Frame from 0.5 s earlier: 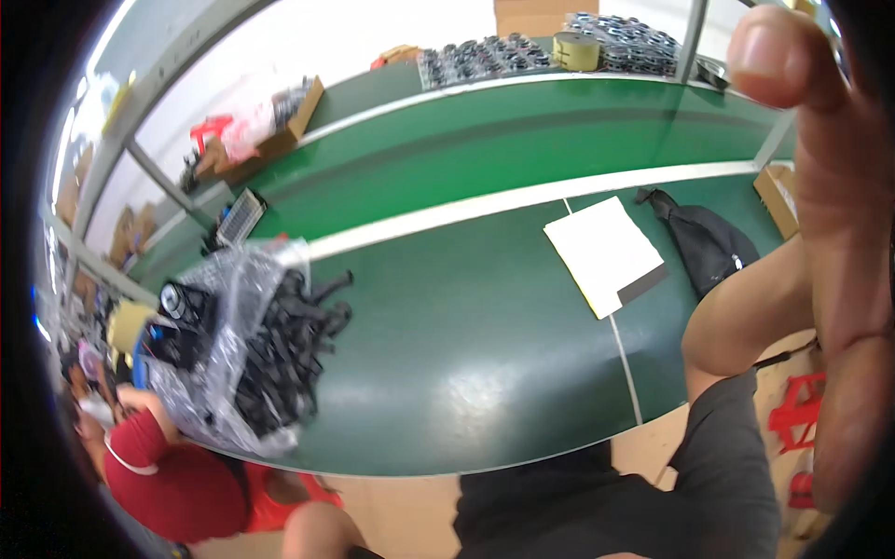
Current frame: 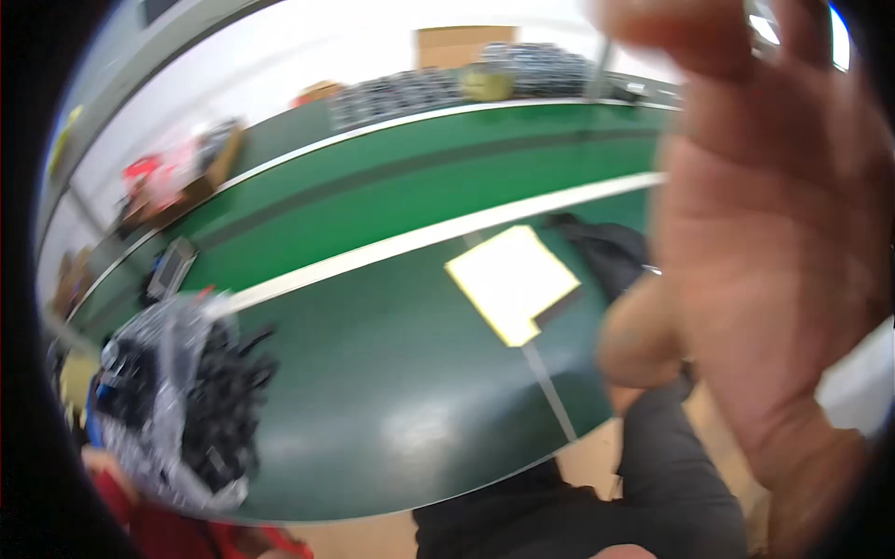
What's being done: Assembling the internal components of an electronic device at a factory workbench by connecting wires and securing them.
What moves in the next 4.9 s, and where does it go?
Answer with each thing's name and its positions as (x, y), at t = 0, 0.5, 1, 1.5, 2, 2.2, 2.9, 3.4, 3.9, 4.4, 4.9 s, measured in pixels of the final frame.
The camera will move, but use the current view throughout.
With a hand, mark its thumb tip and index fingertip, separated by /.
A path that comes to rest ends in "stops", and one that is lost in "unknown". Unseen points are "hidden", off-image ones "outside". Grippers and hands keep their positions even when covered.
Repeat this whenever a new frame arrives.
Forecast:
black plastic speaker housing: (169, 271) (169, 271) (169, 271) (169, 271) (169, 271) (169, 271) (199, 237) (216, 198) (273, 174) (333, 175) (433, 401)

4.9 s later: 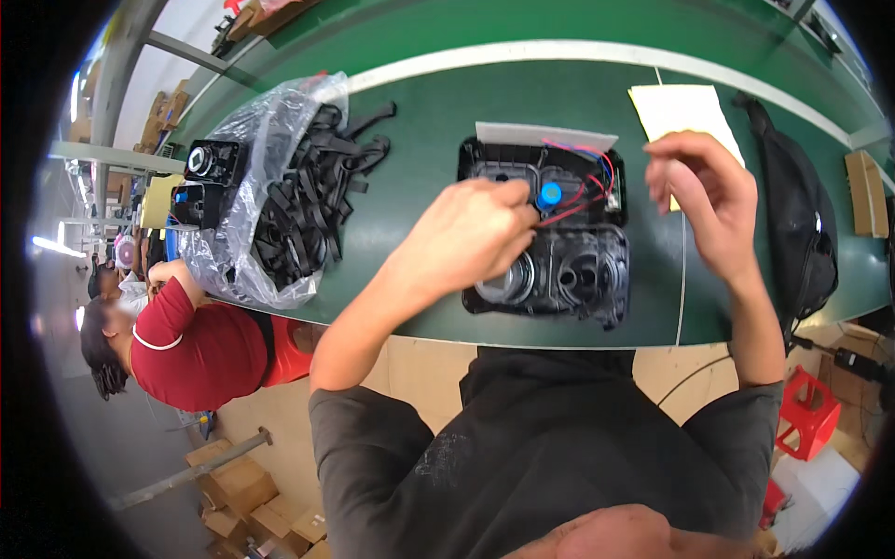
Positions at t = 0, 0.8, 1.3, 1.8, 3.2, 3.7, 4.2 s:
black plastic speaker housing: (548, 228) (544, 276) (539, 272) (556, 285) (560, 275) (556, 277) (550, 277)
small black tape strip: hidden hidden hidden hidden (706, 194) (592, 251) (588, 246)
left hand: (519, 240)/(523, 223) (539, 343)/(518, 275) (529, 372)/(539, 267) (628, 290)/(596, 206) (578, 261)/(581, 245) (574, 255)/(584, 242) (574, 255)/(578, 244)
right hand: (660, 176)/(647, 159) (618, 229)/(621, 215) (619, 206)/(608, 199) (635, 223)/(620, 211) (716, 197)/(716, 187) (608, 256)/(607, 242) (599, 260)/(599, 242)

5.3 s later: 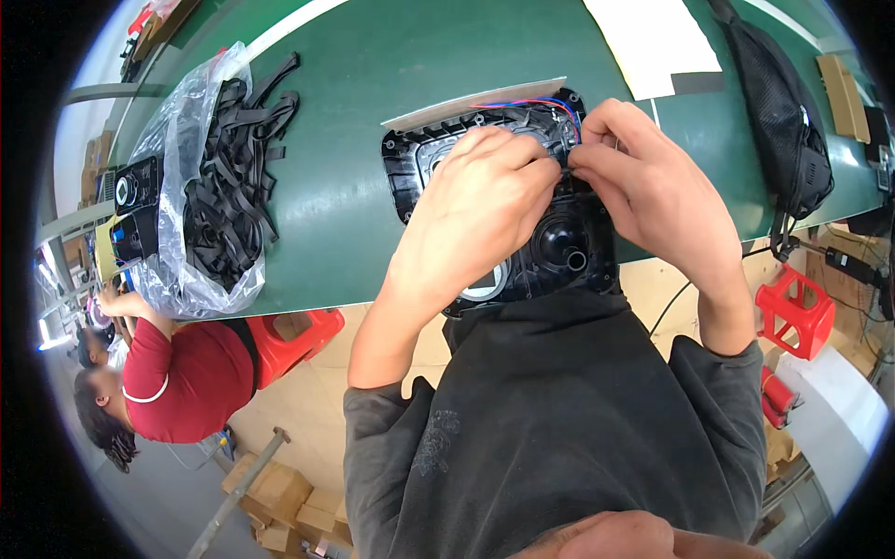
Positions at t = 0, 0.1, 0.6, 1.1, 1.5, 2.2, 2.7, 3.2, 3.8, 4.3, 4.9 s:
black fabric strap: hidden hidden hidden hidden hidden hidden hidden hidden (262, 126) (284, 99) (380, 69)
left hand: (542, 189)/(546, 171) (541, 189)/(544, 173) (546, 179)/(551, 167) (532, 180)/(534, 174) (527, 132)/(549, 111) (496, 104)/(518, 82) (534, 125)/(542, 114) (547, 122)/(559, 109) (273, 137)/(265, 123) (254, 68)/(270, 95) (417, 136)/(353, 36)
right hand: (593, 178)/(590, 167) (594, 183)/(596, 175) (598, 178)/(593, 173) (590, 166)/(585, 153) (583, 136)/(581, 115) (567, 94)/(563, 86) (596, 143)/(580, 124) (598, 169)/(604, 137) (559, 143)/(587, 111) (466, 135)/(455, 112) (397, 57)/(388, 32)

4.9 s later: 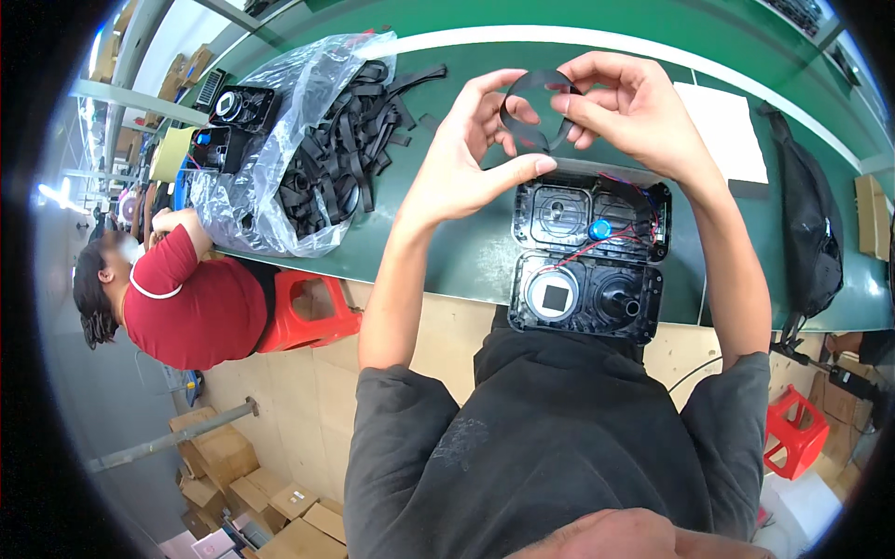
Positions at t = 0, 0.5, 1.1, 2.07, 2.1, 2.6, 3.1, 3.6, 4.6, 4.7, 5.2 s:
black fabric strap: (537, 109) (614, 115) (660, 193) (658, 199) (656, 198) (660, 194) (662, 201) stops
left hand: (548, 168)/(524, 75) (567, 147)/(581, 134) (622, 228)/(623, 215) (620, 219)/(619, 211) stops
right hand: (556, 106)/(547, 83) (629, 116)/(634, 118) (681, 209)/(669, 180) (674, 199)/(669, 188) (674, 198)/(668, 188) (675, 204)/(672, 187) (679, 214)/(673, 195) stops

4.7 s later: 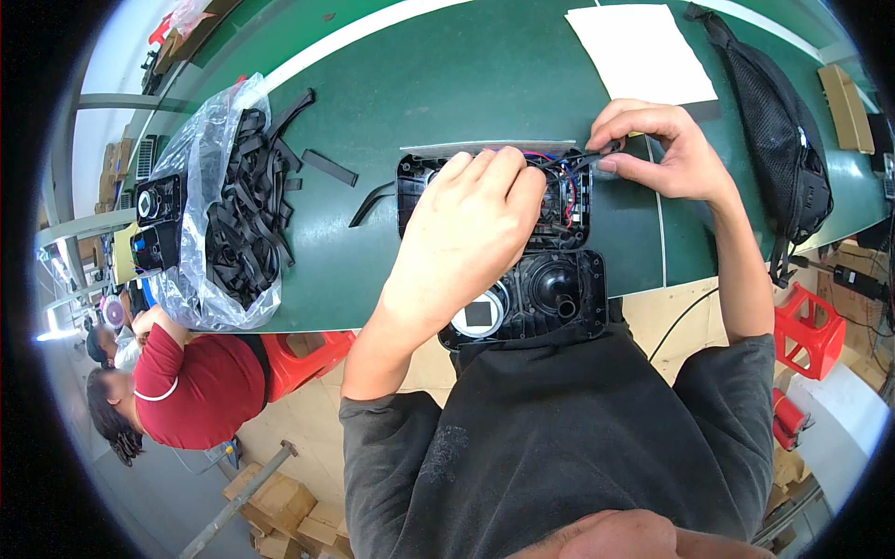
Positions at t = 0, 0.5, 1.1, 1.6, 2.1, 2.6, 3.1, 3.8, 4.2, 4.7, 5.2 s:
black plastic speaker housing: (506, 246) (505, 246) (505, 245) (505, 245) (503, 244) (513, 247) (514, 260) outside outside outside outside
black fabric strap: (582, 159) (581, 161) (577, 159) (578, 163) (606, 153) (617, 149) (582, 107) hidden hidden hidden hidden
left hand: (526, 197)/(527, 186) (528, 198)/(526, 190) (530, 198)/(528, 189) (524, 195)/(528, 183) (562, 204)/(571, 163) (485, 360)/(462, 241) (512, 367)/(466, 302) (513, 30)/outside outside (389, 188)/(390, 146) (326, 95)/(323, 84)
right hand: (603, 167)/(590, 148) (605, 171)/(588, 147) (596, 160)/(590, 147) (597, 164)/(593, 152) (637, 158)/(628, 145) (649, 157)/(633, 131) (640, 111)/(634, 88) (658, 120)/(660, 103) (650, 139)/(650, 117) (646, 137)/(645, 116) (556, 170)/(545, 148)

